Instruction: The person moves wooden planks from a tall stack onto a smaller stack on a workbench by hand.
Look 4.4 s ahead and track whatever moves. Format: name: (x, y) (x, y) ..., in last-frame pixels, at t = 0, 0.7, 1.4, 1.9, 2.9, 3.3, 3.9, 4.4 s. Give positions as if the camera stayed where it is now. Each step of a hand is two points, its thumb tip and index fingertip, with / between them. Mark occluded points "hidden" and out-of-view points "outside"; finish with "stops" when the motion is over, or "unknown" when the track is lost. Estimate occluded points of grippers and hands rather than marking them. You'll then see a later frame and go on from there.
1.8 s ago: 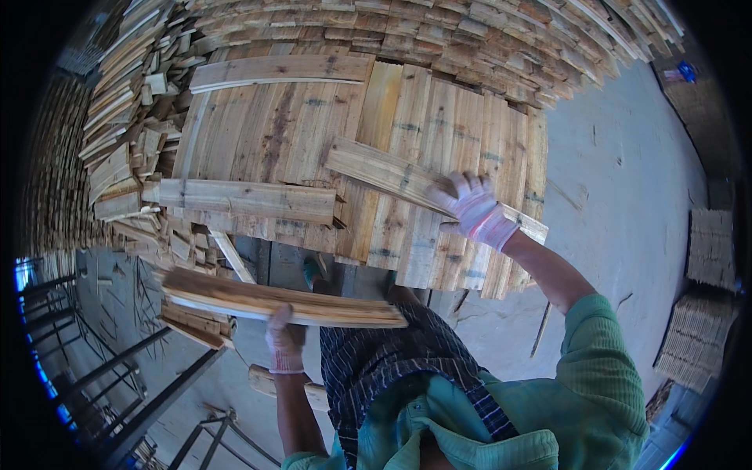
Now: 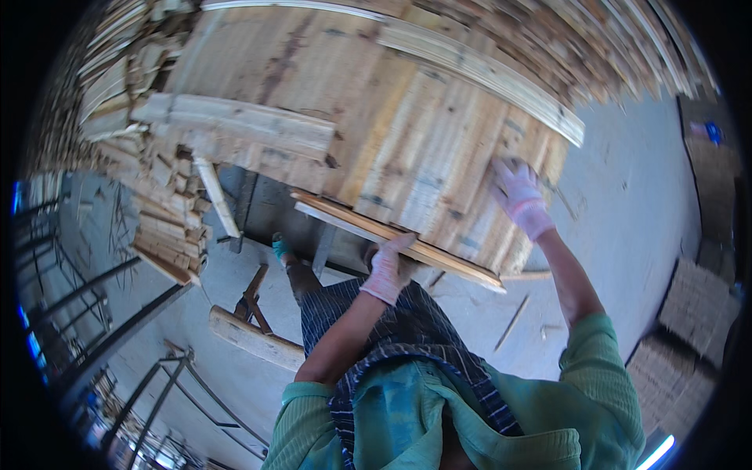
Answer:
small bundle of brown planks: (397, 241) (431, 187) (407, 192) stops
single wooden plank: (217, 197) (217, 197) (217, 197) (218, 201) (162, 234) (152, 230) (193, 192) hidden
left hand: (408, 235)/(412, 231) (388, 266)/(379, 248) (252, 259)/(251, 256) (206, 262)/(210, 262) (182, 289)/(185, 290) (165, 268)/(164, 277) (170, 265)/(170, 273) (170, 265)/(178, 266)
right hand: (491, 187)/(493, 161) (478, 240)/(480, 205) (348, 250)/(341, 225) (208, 167)/(203, 170) (173, 246)/(170, 221) (164, 250)/(163, 226) (212, 226)/(225, 218) (201, 272)/(207, 258)

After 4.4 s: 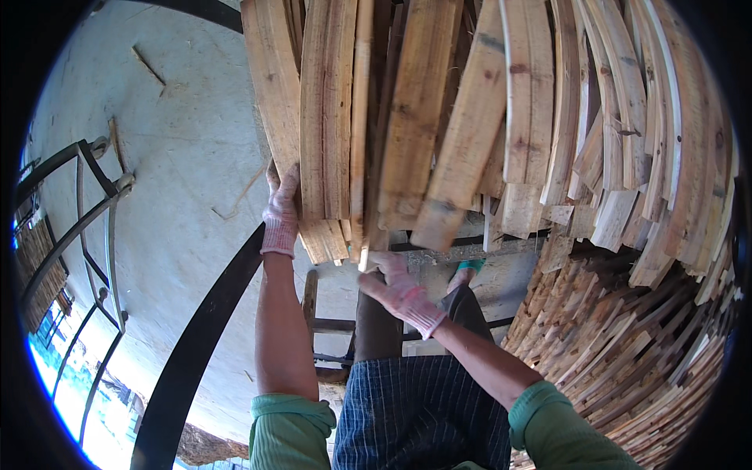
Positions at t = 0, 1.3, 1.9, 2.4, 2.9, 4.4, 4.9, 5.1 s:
bundle of wide wooden planks: (335, 117) (349, 127) (346, 230) (393, 336) (705, 375) (650, 396) (649, 377) (648, 383)
left hand: (295, 165)/(290, 156) (364, 176)/(321, 146) (350, 304)/(358, 278) (402, 413)/(391, 365) outside (659, 385)/(680, 372) (687, 353)/(697, 324) (685, 361)/(702, 342)
right hand: (358, 283)/(376, 254) (380, 215)/(389, 182) (412, 329)/(424, 259) (448, 325)/(420, 283) unknown

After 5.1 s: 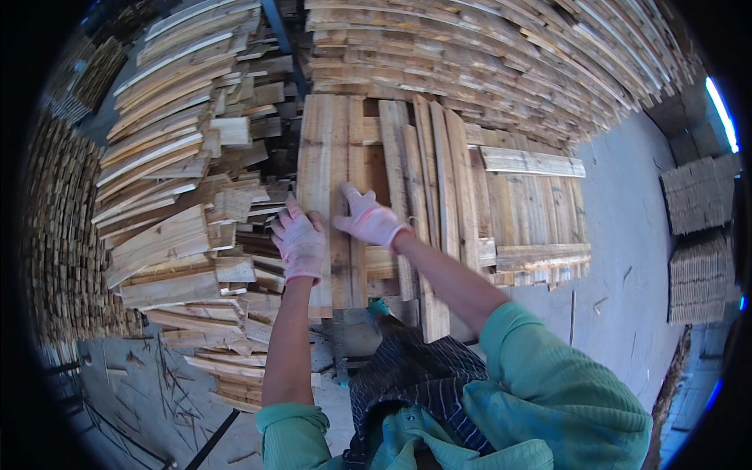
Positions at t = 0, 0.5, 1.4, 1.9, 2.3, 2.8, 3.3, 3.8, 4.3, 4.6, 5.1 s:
bundle of wide wooden planks: (388, 202) (401, 203) (377, 202) (381, 202) (364, 220) hidden hidden hidden hidden hidden hidden
bundle of mixed wooden planks: (247, 376) (247, 376) (247, 376) (247, 376) (247, 376) (247, 376) (252, 369) (259, 373) (269, 364) (262, 389) (262, 388)
left hand: (313, 215)/(288, 199) (438, 228)/(407, 211) (289, 236)/(283, 217) (315, 226)/(292, 209) (309, 234)/(283, 218) (305, 389)/(303, 387) (275, 363)/(274, 372) (270, 383)/(279, 392) (271, 372)/(274, 385) (260, 402)/(264, 405) (267, 399)/(270, 401)
right hand: (335, 219)/(350, 192) (457, 194)/(476, 180) (416, 194)/(437, 162) (445, 187)/(457, 158) (428, 173)/(429, 154) (297, 385)/(283, 378) (264, 372)/(247, 359) (303, 365)/(304, 351) (324, 355)/(319, 354) (306, 400)/(303, 390) (271, 375)/(281, 369)

